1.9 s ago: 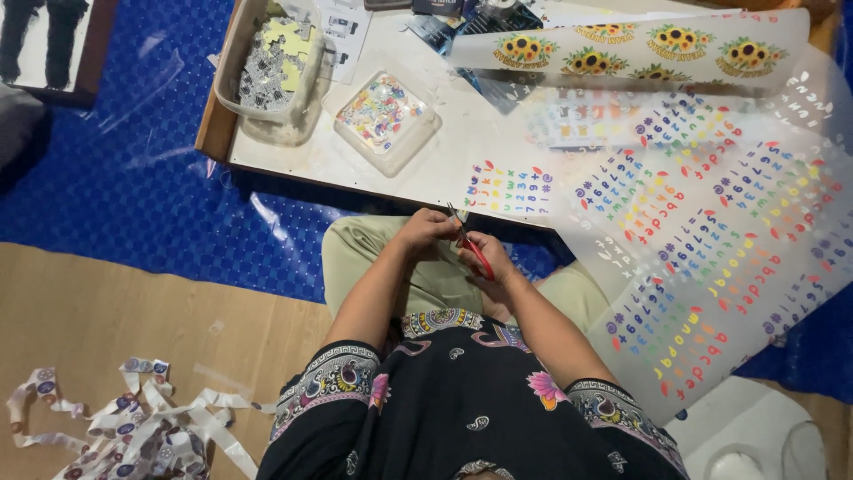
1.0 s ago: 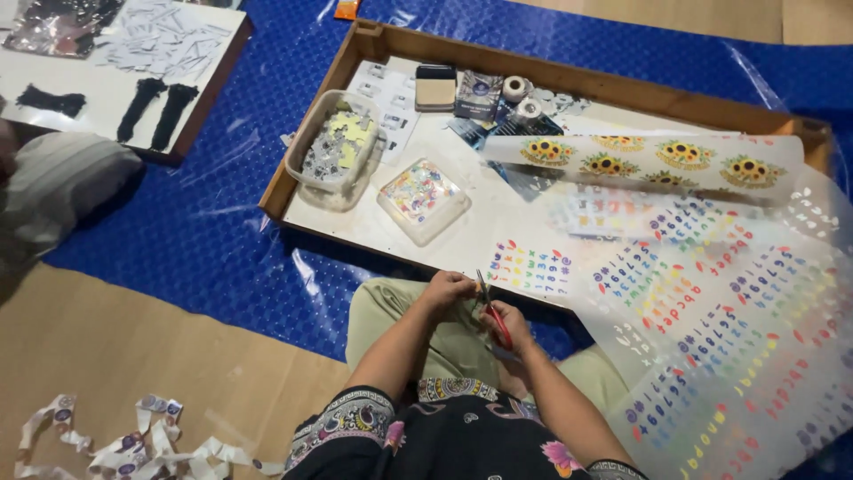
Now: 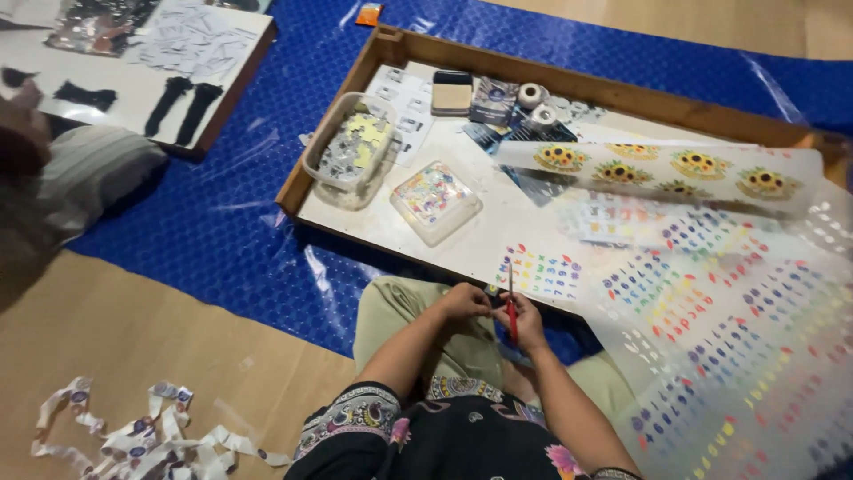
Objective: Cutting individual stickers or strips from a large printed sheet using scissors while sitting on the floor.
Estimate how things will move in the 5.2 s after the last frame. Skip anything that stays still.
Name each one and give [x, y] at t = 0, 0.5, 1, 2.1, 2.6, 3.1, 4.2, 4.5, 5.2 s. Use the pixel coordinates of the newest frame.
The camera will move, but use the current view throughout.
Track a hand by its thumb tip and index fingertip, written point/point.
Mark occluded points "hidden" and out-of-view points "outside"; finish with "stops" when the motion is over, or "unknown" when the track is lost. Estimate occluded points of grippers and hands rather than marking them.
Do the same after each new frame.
red-handled scissors: [512, 307] [503, 317] [496, 321] [490, 314] [490, 312] stops
small clear sticker piece: [494, 305] [490, 292] [474, 285] [479, 289] stops
left hand: [489, 314]/[488, 312] [486, 295]/[485, 298] [466, 274]/[462, 277] [474, 283]/[471, 285] [475, 283]/[470, 284] [476, 282]/[471, 284] [480, 292]/[479, 294] stops
right hand: [491, 314]/[501, 295] [486, 318]/[493, 301] [478, 321]/[483, 317] [475, 318]/[480, 313] [473, 314]/[478, 312] [476, 316]/[480, 314] [475, 316]/[478, 312] [476, 313]/[480, 310] [479, 315]/[485, 310]

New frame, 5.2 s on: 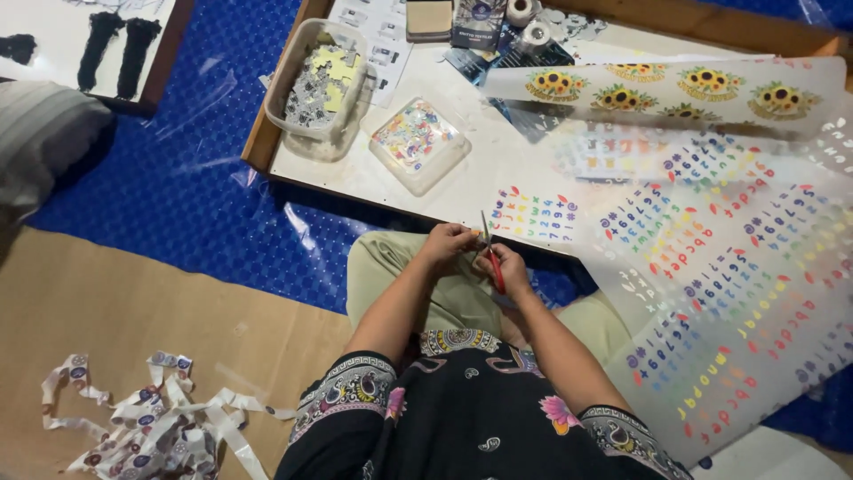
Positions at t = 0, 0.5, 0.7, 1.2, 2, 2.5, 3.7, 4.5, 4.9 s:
left hand: [474, 235]/[473, 239] [481, 257]/[479, 257] [481, 245]/[479, 247] [483, 255]/[481, 253] [469, 233]/[467, 236] [469, 234]/[466, 236] [473, 239]/[470, 240] [479, 260]/[477, 262] [482, 256]/[481, 258]
right hand: [475, 263]/[481, 258] [482, 259]/[491, 243] [481, 257]/[492, 240] [482, 256]/[493, 240] [473, 272]/[476, 263] [470, 274]/[474, 267] [472, 271]/[478, 266] [482, 264]/[486, 244] [486, 250]/[495, 233]

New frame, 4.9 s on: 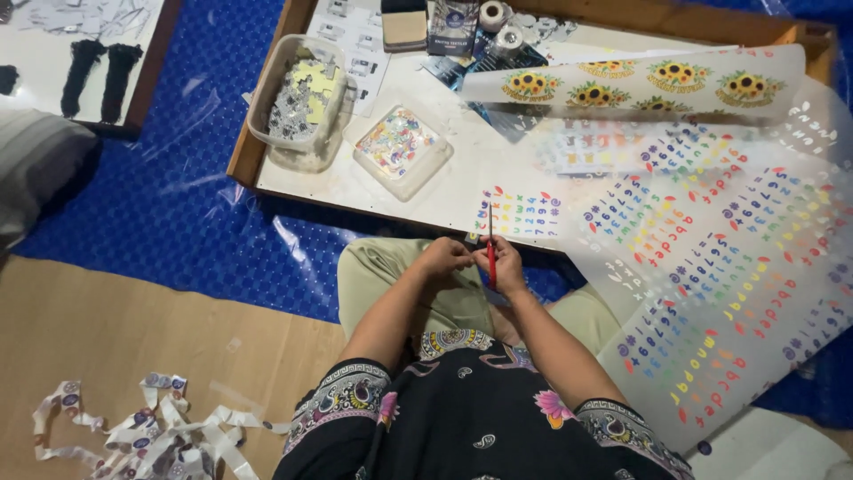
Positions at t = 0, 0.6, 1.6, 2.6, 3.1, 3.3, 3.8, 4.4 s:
red-handled scissors: [490, 251] [485, 253] [475, 265] stops
small clear sticker piece: [472, 252] [470, 250] [449, 236] [458, 247] stops
left hand: [470, 263]/[469, 264] [465, 262]/[463, 263] [446, 228]/[445, 232] [457, 244]/[454, 248] [456, 246]/[456, 250] [456, 246]/[457, 250] stops
right hand: [473, 257]/[481, 239] [471, 266]/[473, 245] [461, 273]/[461, 269] [461, 277]/[463, 272] [463, 280]/[465, 274] stops

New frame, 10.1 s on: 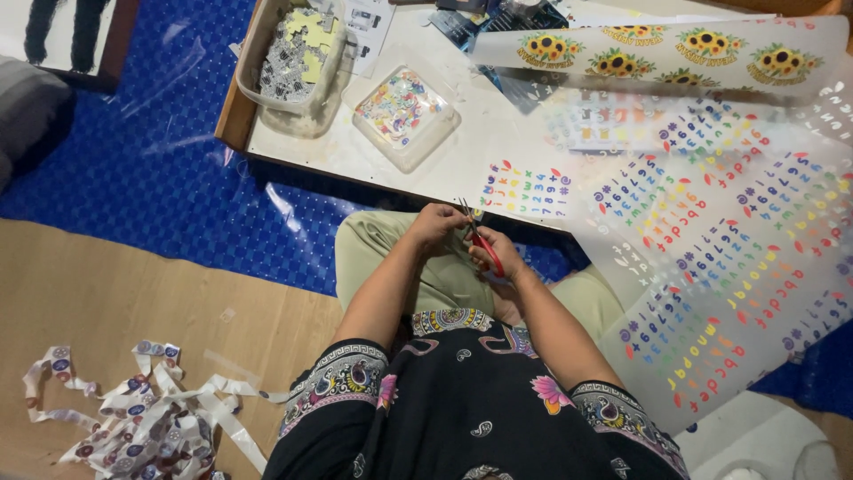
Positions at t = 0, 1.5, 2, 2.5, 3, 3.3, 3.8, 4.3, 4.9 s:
red-handled scissors: [481, 240] [480, 242] [482, 241] [497, 232] [510, 226] [505, 226] [502, 221] [507, 222] [504, 213]
small clear sticker piece: [467, 219] [468, 220] [469, 219] [431, 197] [440, 201] [445, 203] [455, 207] [472, 211] [449, 188]
left hand: [467, 222]/[465, 225] [467, 223]/[468, 226] [472, 223]/[472, 229] [433, 200]/[432, 193] [462, 225]/[463, 227] [469, 225]/[466, 230] [453, 195]/[452, 196] [468, 206]/[466, 207] [451, 180]/[450, 182]
right hand: [467, 249]/[467, 241] [464, 250]/[469, 241] [465, 245]/[467, 239] [479, 236]/[491, 224] [489, 228]/[503, 215] [485, 234]/[498, 219] [481, 227]/[492, 215] [488, 223]/[500, 203] [493, 221]/[503, 204]

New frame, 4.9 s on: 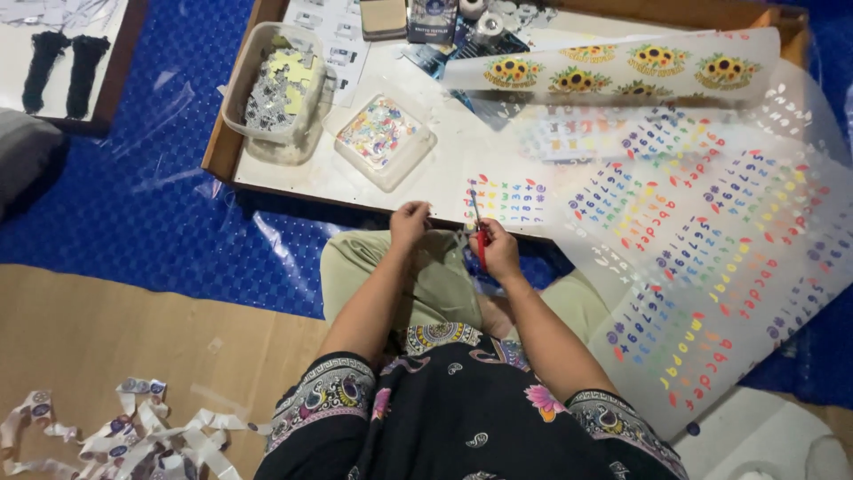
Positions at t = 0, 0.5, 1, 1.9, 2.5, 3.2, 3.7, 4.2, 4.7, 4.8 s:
red-handled scissors: [480, 233] [519, 238] [488, 257] [479, 267] stops
left hand: [429, 206]/[428, 208] [413, 196]/[413, 195] [457, 237]/[455, 239] [443, 230]/[440, 223] [446, 223]/[449, 231] [454, 236]/[450, 224] [455, 238]/[445, 218] stops
right hand: [470, 242]/[478, 225] [498, 246]/[508, 228] [473, 261]/[480, 254] [465, 278]/[472, 273] stops

